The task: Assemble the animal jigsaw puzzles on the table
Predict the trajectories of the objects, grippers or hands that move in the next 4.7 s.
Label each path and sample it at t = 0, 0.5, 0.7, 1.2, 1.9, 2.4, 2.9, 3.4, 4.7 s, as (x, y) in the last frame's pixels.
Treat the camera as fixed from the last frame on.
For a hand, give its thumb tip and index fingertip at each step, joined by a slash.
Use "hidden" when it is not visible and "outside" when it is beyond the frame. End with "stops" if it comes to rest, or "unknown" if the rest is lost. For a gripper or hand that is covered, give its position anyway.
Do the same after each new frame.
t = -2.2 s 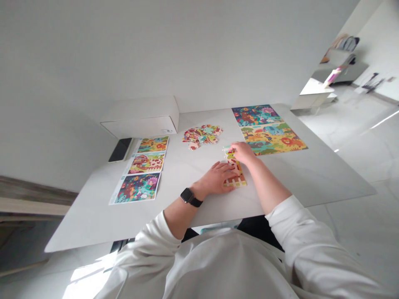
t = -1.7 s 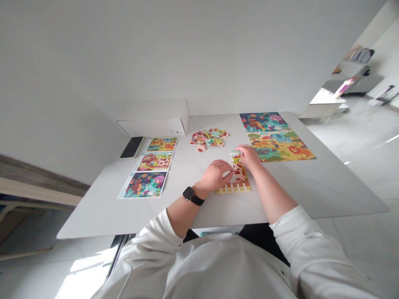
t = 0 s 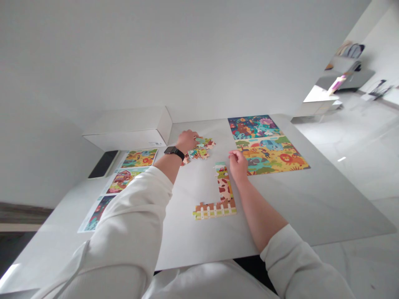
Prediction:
mint green puzzle piece: (199, 140) (206, 153) (209, 167) (209, 165) (209, 166) (215, 164) stops
left hand: (198, 143)/(198, 139) (201, 151)/(202, 152) (204, 165)/(204, 167) (204, 173)/(201, 161) (202, 172)/(203, 166) (208, 168)/(210, 166) (207, 171)/(210, 168) (207, 171)/(211, 168) (210, 172)/(213, 167)
right hand: (232, 154)/(228, 153) (227, 154)/(224, 154) (216, 161)/(214, 162) (212, 168)/(214, 164) (225, 162)/(223, 157) (227, 164)/(220, 162) (225, 165)/(220, 164) (224, 165)/(219, 164) (222, 169)/(215, 168)

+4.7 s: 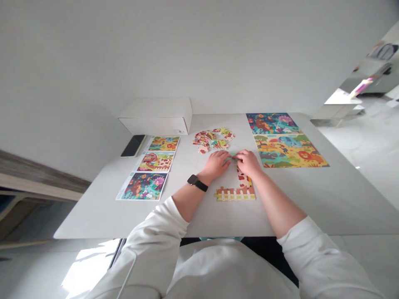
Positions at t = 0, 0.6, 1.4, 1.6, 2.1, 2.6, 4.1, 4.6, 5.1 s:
brown and yellow-green puzzle piece: hidden hidden hidden hidden (213, 136) (217, 141) (215, 178) (213, 182) (211, 195)
left hand: (229, 161)/(232, 157) (191, 146)/(185, 135) (203, 152)/(201, 145) (204, 151)/(201, 145) (203, 151)/(200, 144) (198, 142)/(200, 140) (212, 177)/(210, 169) (214, 187)/(218, 178) (213, 201)/(217, 192)
right hand: (239, 160)/(231, 159) (241, 156)/(234, 155) (222, 152)/(217, 148) (225, 146)/(220, 144) (209, 140)/(213, 135) (223, 147)/(218, 137) (224, 182)/(219, 172) (222, 184)/(219, 173) (225, 179)/(221, 178)

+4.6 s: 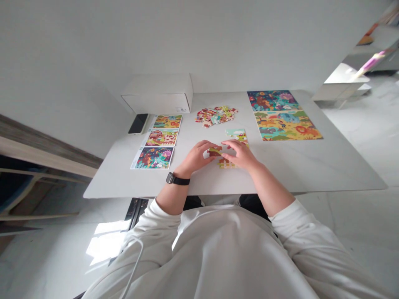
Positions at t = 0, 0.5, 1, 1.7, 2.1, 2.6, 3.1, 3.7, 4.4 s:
brown and yellow-green puzzle piece: (215, 152) (214, 163) stops
left hand: (216, 157)/(220, 148) (215, 168)/(219, 161) (214, 169)/(218, 163) (214, 168)/(219, 164) (217, 168)/(220, 161) (219, 166)/(222, 160) (221, 164)/(223, 156) (202, 126)/(197, 139) (197, 126)/(197, 138)
right hand: (224, 154)/(220, 145) (226, 151)/(223, 151) (226, 152)/(222, 152) (230, 149)/(225, 149) (246, 144)/(245, 139) (245, 147)/(243, 142) (245, 144)/(245, 138) (234, 147)/(231, 139) (235, 139)/(230, 136)

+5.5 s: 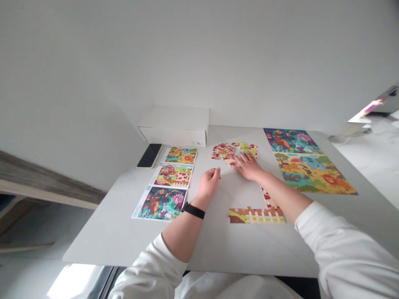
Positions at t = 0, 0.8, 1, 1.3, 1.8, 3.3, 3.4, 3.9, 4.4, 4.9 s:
pink pig puzzle piece: hidden hidden hidden hidden hidden hidden hidden hidden (233, 155) (238, 161)
right hand: (233, 166)/(234, 156) (232, 151)/(229, 144) (228, 152)/(226, 144) (227, 157)/(223, 145) (231, 158)/(228, 146) (240, 149)/(242, 142) (242, 149)/(242, 143) (252, 149)/(248, 148) (230, 161)/(229, 155) (240, 161)/(239, 160)

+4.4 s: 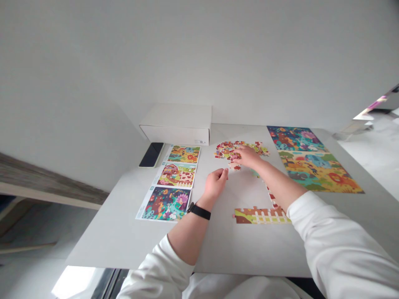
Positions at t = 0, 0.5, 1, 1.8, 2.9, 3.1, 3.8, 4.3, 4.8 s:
pink pig puzzle piece: (236, 154) (243, 160) (251, 190) (245, 197) (229, 211) (228, 215) (230, 217) (231, 217) hidden
left hand: (227, 169)/(225, 181) (226, 168)/(226, 178) (239, 181)/(236, 181) (244, 192)/(238, 195) (231, 219)/(233, 210) (229, 221)/(233, 212) (230, 221)/(235, 215) stops
right hand: (234, 160)/(232, 154) (244, 159)/(243, 158) (257, 188)/(255, 183) (253, 194)/(250, 192) (254, 193)/(250, 190) (252, 196)/(249, 194) (251, 198)/(247, 196) stops

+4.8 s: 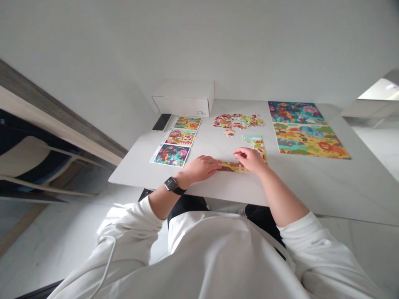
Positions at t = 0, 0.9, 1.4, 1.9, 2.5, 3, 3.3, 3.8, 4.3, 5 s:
pink and red puzzle piece: hidden hidden hidden hidden hidden (231, 125) (231, 123) (239, 121) (233, 144) (225, 151)
left hand: (217, 169)/(222, 168) (217, 168)/(224, 168) (221, 162)/(224, 163) (217, 143)/(212, 149) (215, 137)/(210, 144) (218, 142)/(216, 148) (220, 144)/(217, 148) (220, 145)/(218, 148) (224, 150)/(224, 141) (223, 156)/(226, 149)
right hand: (235, 155)/(233, 156) (235, 160)/(231, 160) (236, 160)/(232, 158) (237, 157)/(233, 157) (232, 129)/(231, 128) (228, 131)/(229, 127) (229, 130)/(231, 128) (237, 123)/(237, 122) (234, 141)/(236, 140) (229, 152)/(227, 147)

